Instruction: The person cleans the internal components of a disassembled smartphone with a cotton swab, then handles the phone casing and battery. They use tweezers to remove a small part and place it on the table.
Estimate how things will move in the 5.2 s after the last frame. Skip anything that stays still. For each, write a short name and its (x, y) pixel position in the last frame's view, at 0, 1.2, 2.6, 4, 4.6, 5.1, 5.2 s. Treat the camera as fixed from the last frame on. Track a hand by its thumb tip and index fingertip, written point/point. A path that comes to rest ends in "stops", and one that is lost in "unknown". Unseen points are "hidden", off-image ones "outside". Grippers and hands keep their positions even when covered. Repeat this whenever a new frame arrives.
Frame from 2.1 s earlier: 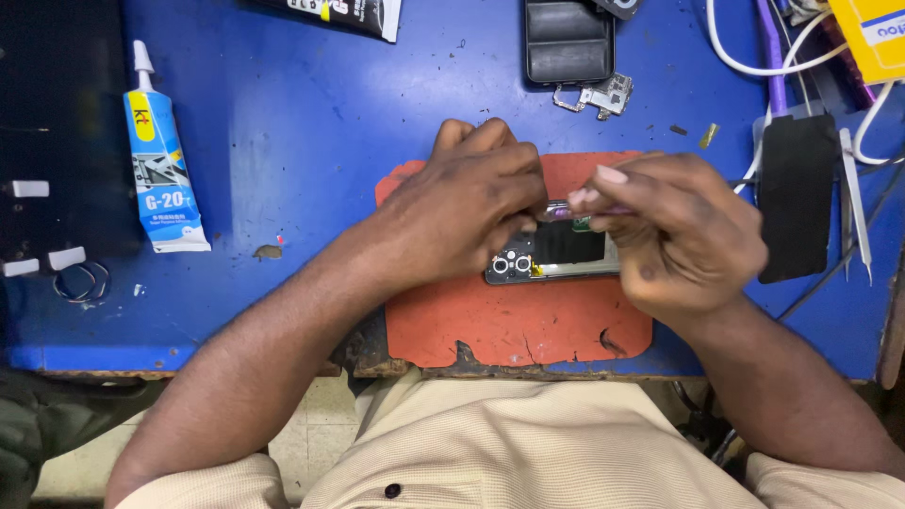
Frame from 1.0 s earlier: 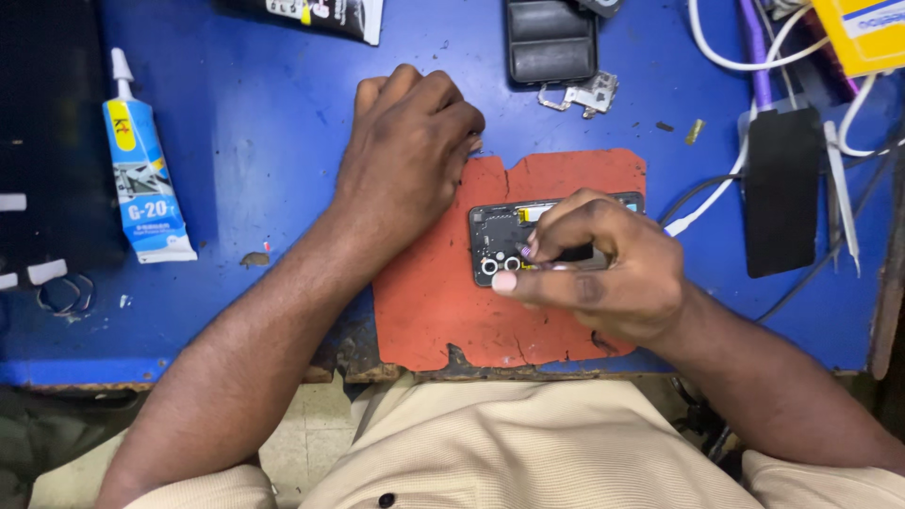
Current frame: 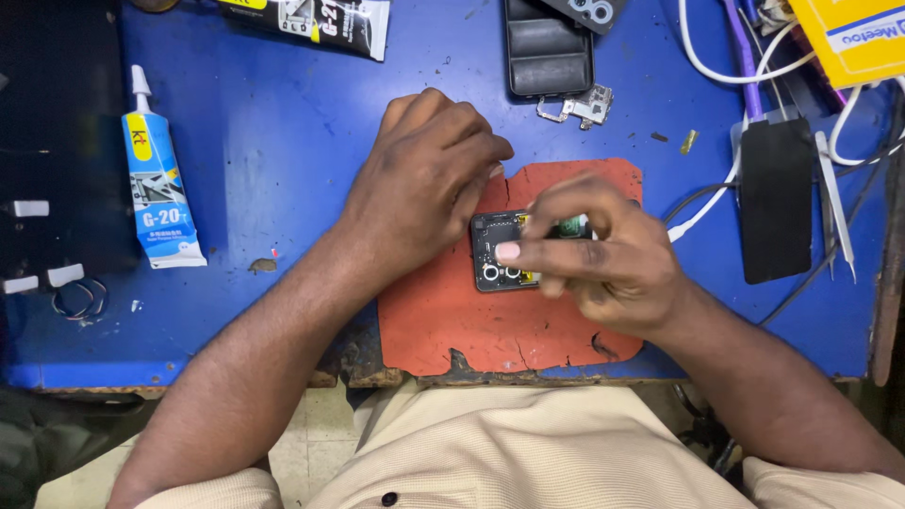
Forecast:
purple precision screwdriver: (597, 232) hidden hidden (542, 269) (551, 267) (514, 282) (513, 281)
left hand: (488, 174)/(505, 157) (519, 250)/(525, 232) (479, 151)/(490, 137) (500, 267)/(517, 240) (491, 164)/(492, 156) (484, 150)/(490, 147) (487, 153)/(493, 145)
right hand: (557, 262)/(512, 253) (601, 222)/(595, 201) (571, 315)/(525, 305) (590, 284)/(541, 271) (576, 252)/(559, 235) (558, 275)/(522, 261) (553, 270)/(518, 261)

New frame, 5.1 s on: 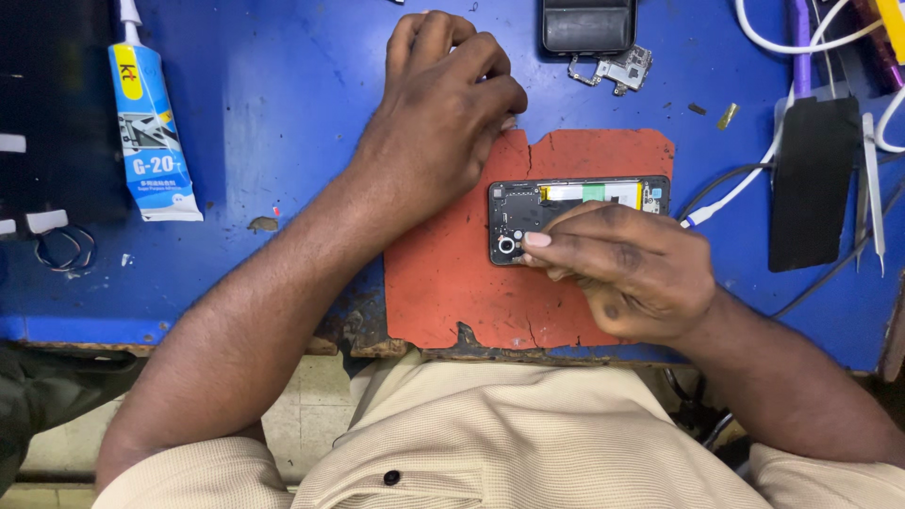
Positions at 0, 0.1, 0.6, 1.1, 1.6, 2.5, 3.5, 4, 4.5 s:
purple precision screwdriver: (529, 257) (529, 257) (524, 259) (520, 263) hidden hidden (621, 186) (520, 248) (524, 290)
left hand: (504, 115)/(511, 112) (507, 118)/(514, 110) (512, 137)/(518, 127) (512, 138)/(520, 126) (509, 140)/(516, 130) (505, 143)/(519, 133) (526, 166)/(527, 152) (518, 118)/(512, 109) (517, 117)/(514, 109)
right hand: (575, 253)/(542, 235) (570, 248)/(538, 236) (527, 312)/(490, 301) (510, 307)/(493, 292) (529, 312)/(492, 304) (527, 309)/(487, 304) (653, 192)/(651, 161) (562, 242)/(525, 231) (485, 324)/(473, 310)

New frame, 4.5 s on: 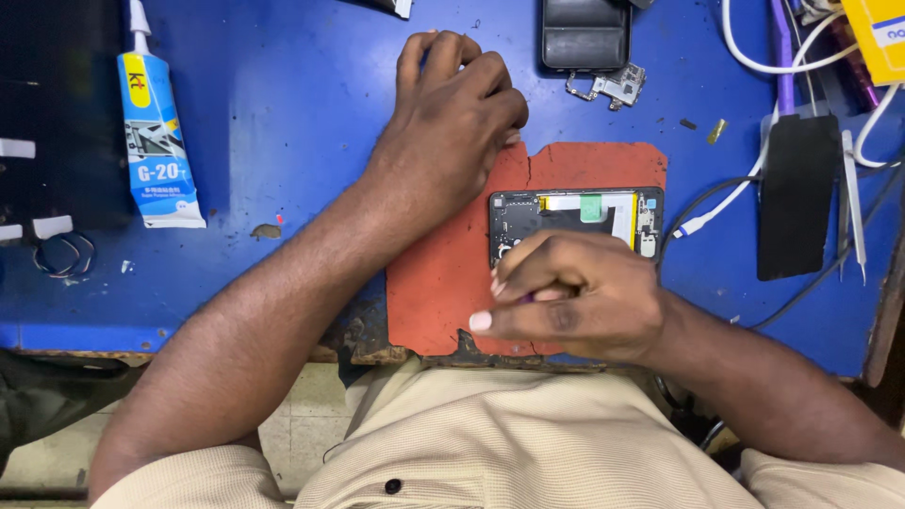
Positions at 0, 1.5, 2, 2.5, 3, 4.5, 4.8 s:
purple precision screwdriver: (523, 297) hidden hidden hidden (624, 197) hidden hidden
left hand: (515, 130)/(512, 122) (500, 135)/(516, 131) (501, 137)/(517, 133) (507, 141)/(515, 133) (517, 175)/(522, 169) (499, 129)/(516, 111) (499, 134)/(518, 114)
right hand: (485, 332)/(474, 316) (514, 295)/(473, 302) (498, 310)/(474, 285) (555, 265)/(509, 254) (632, 192)/(653, 156) (528, 283)/(485, 265) (509, 288)/(487, 270)

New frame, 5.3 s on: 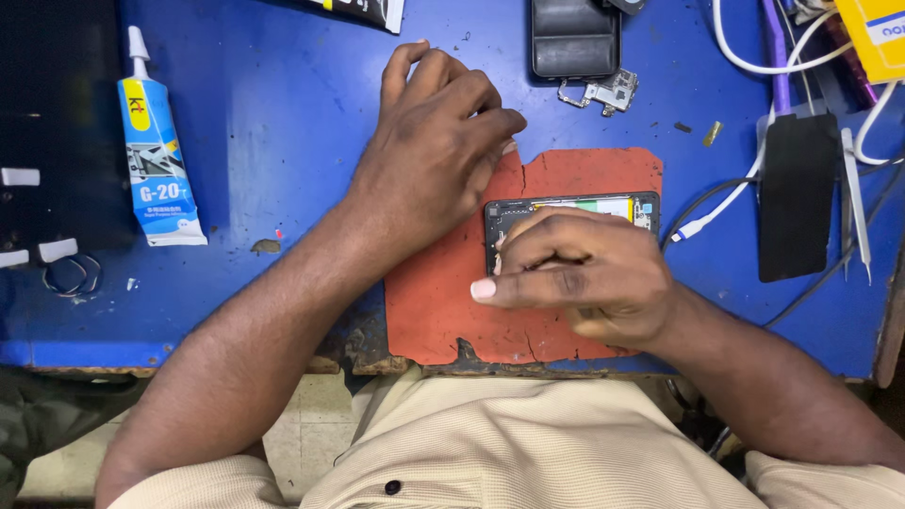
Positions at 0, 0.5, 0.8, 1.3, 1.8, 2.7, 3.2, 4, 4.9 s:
purple precision screwdriver: hidden hidden (573, 216) (521, 243) (505, 284) (496, 247) hidden hidden (575, 204)
left hand: (496, 148)/(514, 132) (491, 176)/(511, 170) (511, 239)/(520, 216) (485, 150)/(501, 147) (476, 132)/(495, 129) (488, 140)/(505, 133) (494, 152)/(503, 142) (485, 153)/(504, 149) (488, 173)/(490, 167)
right hand: (521, 286)/(477, 287) (556, 261)/(505, 252) (601, 214)/(593, 193) (557, 241)/(515, 215) (483, 318)/(460, 304) (518, 271)/(466, 269) (531, 282)/(468, 279) (521, 250)/(474, 243) (582, 188)/(582, 158)

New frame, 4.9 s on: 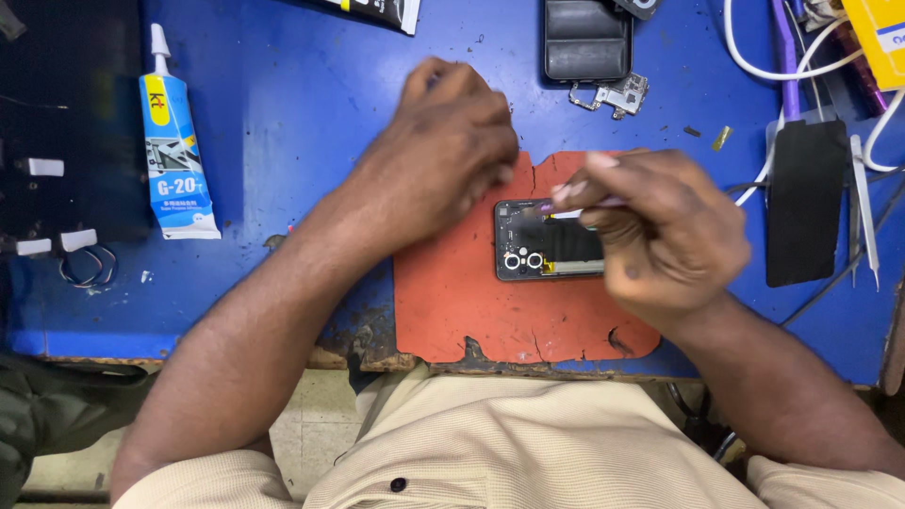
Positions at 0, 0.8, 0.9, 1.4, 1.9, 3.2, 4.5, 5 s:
purple precision screwdriver: (585, 205) hidden hidden hidden hidden hidden (585, 187) hidden
left hand: (497, 174)/(499, 168) (495, 131)/(497, 121) (496, 132)/(498, 118) (498, 144)/(500, 126) (500, 147)/(503, 130) (500, 153)/(506, 138) (502, 164)/(507, 148) (499, 142)/(497, 129)
right hand: (592, 190)/(593, 160) (539, 232)/(493, 218) (546, 246)/(493, 224) (483, 293)/(467, 285) (531, 258)/(480, 253) (538, 251)/(481, 237) (608, 180)/(591, 142) (547, 198)/(505, 186)

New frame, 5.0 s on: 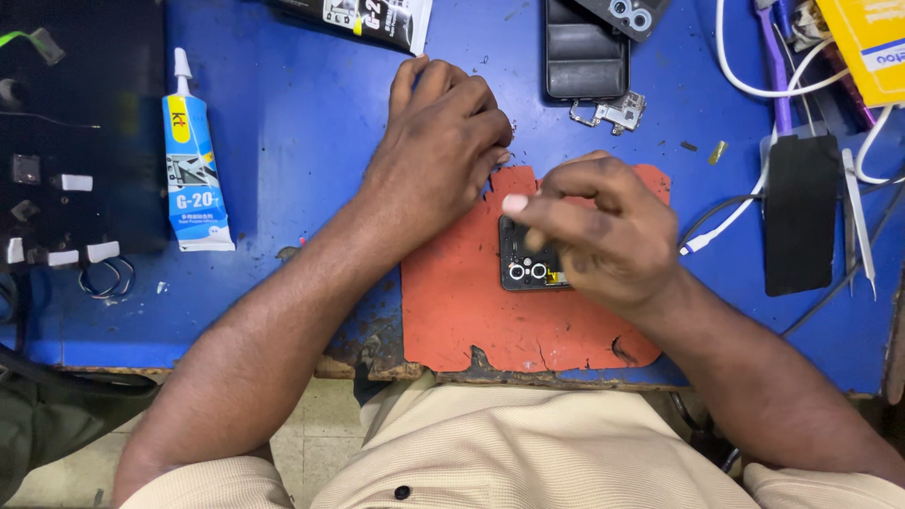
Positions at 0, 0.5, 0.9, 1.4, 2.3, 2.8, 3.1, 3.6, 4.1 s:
purple precision screwdriver: hidden hidden hidden hidden hidden (618, 181) (606, 202) (618, 203) (638, 172)
left hand: (502, 157)/(501, 144) (501, 150)/(497, 140) (499, 154)/(498, 138) (504, 155)/(502, 142) (503, 170)/(507, 155) (522, 191)/(519, 177) (494, 154)/(505, 146) (467, 131)/(496, 126) (449, 90)/(475, 87)
right hand: (549, 210)/(509, 199) (533, 229)/(475, 223) (538, 229)/(494, 224) (554, 223)/(494, 215) (561, 212)/(513, 196) (613, 167)/(626, 138) (600, 183)/(610, 159) (625, 181)/(642, 161) (644, 178)/(622, 149)

